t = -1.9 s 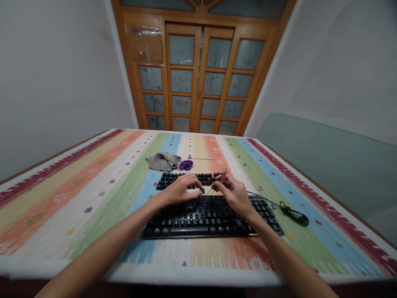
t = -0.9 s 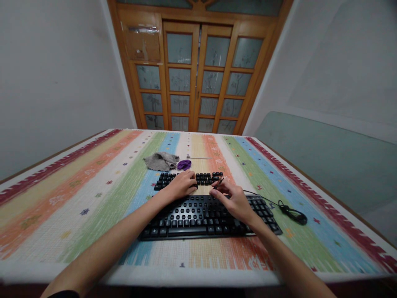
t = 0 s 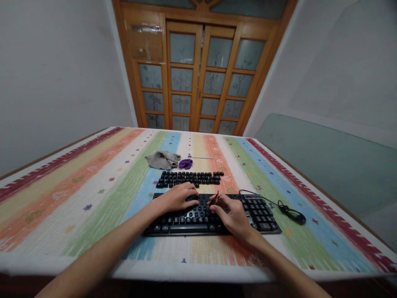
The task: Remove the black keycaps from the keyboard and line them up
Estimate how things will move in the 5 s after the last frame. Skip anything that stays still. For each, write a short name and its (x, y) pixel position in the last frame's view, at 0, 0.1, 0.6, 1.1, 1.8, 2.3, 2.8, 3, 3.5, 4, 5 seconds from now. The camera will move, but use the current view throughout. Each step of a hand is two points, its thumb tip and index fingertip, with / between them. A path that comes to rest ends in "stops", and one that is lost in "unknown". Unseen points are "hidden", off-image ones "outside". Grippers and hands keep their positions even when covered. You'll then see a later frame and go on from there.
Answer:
wire keycap puller: (213, 200) (210, 204) (209, 191) (217, 183) (225, 181) (225, 184) (227, 191) (226, 193) (221, 199) (210, 199) (222, 184)
small black keycap: hidden hidden (208, 213) (213, 197) (210, 192) (204, 184) stops
left hand: (198, 203)/(198, 199) (197, 203)/(198, 199) (197, 203)/(198, 200) (209, 209)/(208, 202) (209, 195)/(207, 194) (204, 186)/(204, 186) (202, 186)/(200, 187) (201, 186)/(200, 186) (198, 193)/(197, 193) (197, 198)/(196, 197) (213, 208)/(213, 204)
right hand: (210, 205)/(210, 205) (207, 211)/(205, 209) (206, 189)/(208, 194) (214, 186)/(213, 185) (222, 184)/(221, 184) (220, 190)/(220, 188) (222, 198)/(222, 195) (223, 200)/(222, 198) (217, 205)/(218, 205) (209, 204)/(210, 205) (219, 189)/(218, 188)

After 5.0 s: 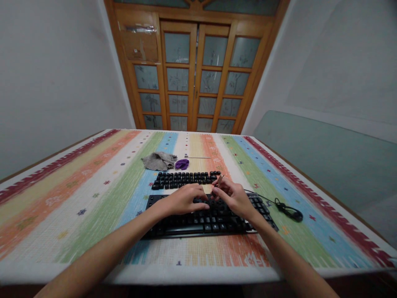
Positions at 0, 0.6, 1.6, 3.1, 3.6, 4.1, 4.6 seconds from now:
wire keycap puller: (217, 184) (224, 181) (226, 181) (217, 202) (216, 199) (214, 191) (221, 180)
small black keycap: (212, 199) (208, 195) (203, 186) stops
small black keycap: hidden hidden hidden hidden hidden (213, 213) (213, 193)
left hand: (209, 209)/(208, 204) (208, 198)/(205, 197) (203, 188)/(199, 188) (198, 207)/(199, 201) (197, 207)/(199, 202) (197, 208)/(198, 201) (215, 208)/(218, 192)
right hand: (214, 189)/(213, 188) (221, 184)/(221, 183) (220, 187)/(220, 186) (215, 208)/(214, 206) (213, 205)/(215, 205) (210, 191)/(212, 193) (219, 184)/(217, 183)

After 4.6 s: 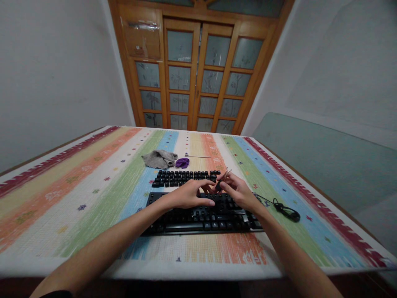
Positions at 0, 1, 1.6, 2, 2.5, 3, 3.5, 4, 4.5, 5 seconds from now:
wire keycap puller: (221, 179) (227, 180) (233, 176) (235, 176) (236, 178) (241, 177) hidden hidden hidden hidden
small black keycap: (213, 191) (217, 188) (211, 183) (208, 185) stops
left hand: (215, 206)/(218, 190) (215, 201)/(216, 191) (211, 186)/(212, 183) (209, 188)/(209, 185) (207, 187)/(206, 186) (210, 188)/(210, 186) (220, 214)/(220, 210) (220, 215)/(218, 214) (219, 214)/(218, 211) (219, 215)/(220, 209)
right hand: (220, 183)/(217, 182) (224, 187)/(222, 185) (228, 181)/(227, 180) (230, 181)/(230, 180) (230, 182)/(230, 181) (235, 182)/(236, 186) (227, 211)/(227, 209) (227, 215)/(225, 213) (229, 214)/(227, 211) (226, 214)/(223, 208)

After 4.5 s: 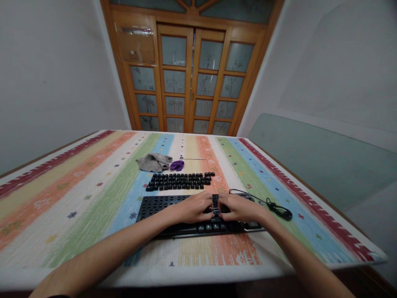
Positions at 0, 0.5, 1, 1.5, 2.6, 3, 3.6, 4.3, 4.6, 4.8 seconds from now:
long black keycap: (216, 212) (216, 210) (216, 201) (210, 187) (202, 186) (186, 194) stops
left hand: (213, 216)/(212, 213) (214, 217)/(214, 210) (213, 204)/(211, 201) (194, 188)/(195, 183) (147, 196)/(151, 193) (137, 216)/(140, 213) (136, 228)/(141, 223) (137, 231)/(136, 232) stops
right hand: (223, 215)/(221, 213) (220, 216)/(217, 210) (222, 204)/(219, 202) (215, 189)/(212, 189) (214, 186)/(212, 187) (197, 177)/(203, 187) (146, 205)/(151, 211) (143, 234)/(149, 229) stops

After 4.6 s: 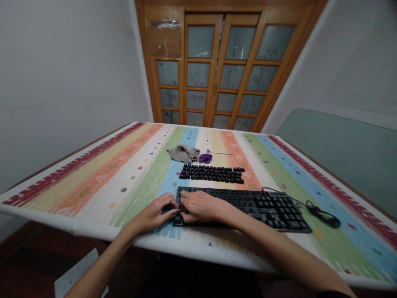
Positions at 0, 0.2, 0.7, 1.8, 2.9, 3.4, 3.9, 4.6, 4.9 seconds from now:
wire keycap puller: hidden hidden hidden hidden (211, 171) (206, 178) (197, 190) (200, 196) (197, 199)
wide black keycap: (179, 209) (179, 210) (177, 210) (184, 181) stops
left hand: (177, 211)/(176, 213) (176, 210)/(176, 212) (176, 209)/(175, 213) (179, 182)/(181, 180) (180, 182)/(182, 180) (179, 183)/(181, 176) (179, 183)/(181, 176) (183, 189)/(185, 190) (187, 201)/(189, 202)
right hand: (182, 214)/(185, 209) (182, 213)/(185, 209) (182, 213)/(185, 209) (191, 183)/(187, 173) (202, 173)/(201, 176) (199, 188)/(194, 176) (191, 201)/(186, 193) (193, 204)/(195, 207) (192, 206)/(192, 207)

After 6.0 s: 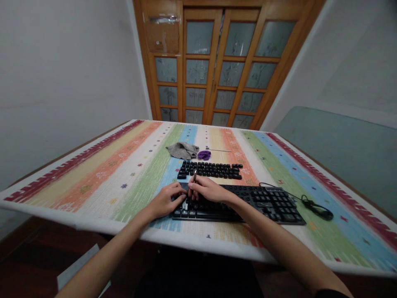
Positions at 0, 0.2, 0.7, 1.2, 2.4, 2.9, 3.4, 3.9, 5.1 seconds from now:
wire keycap puller: (193, 184) (198, 179) (207, 175) (210, 175) (214, 175) (212, 177) (210, 186) (205, 191) (206, 179)
small black keycap: (190, 204) (192, 195) (193, 186) (195, 181) (190, 176) stops
small black keycap: hidden hidden hidden hidden hidden hidden (200, 207) (200, 207) (199, 197)
left hand: (185, 196)/(187, 198) (187, 194)/(189, 193) (195, 193)/(195, 185) (196, 188)/(199, 186) (187, 177)/(188, 177) (187, 177)/(189, 177) (189, 187)/(193, 188) (188, 200)/(193, 198) (193, 201)/(197, 193)
right hand: (186, 184)/(191, 189) (193, 179)/(195, 184) (203, 181)/(199, 182) (205, 181)/(201, 182) (208, 179)/(204, 181) (206, 183)/(203, 183) (204, 195)/(202, 193) (199, 201)/(197, 200) (201, 183)/(201, 187)

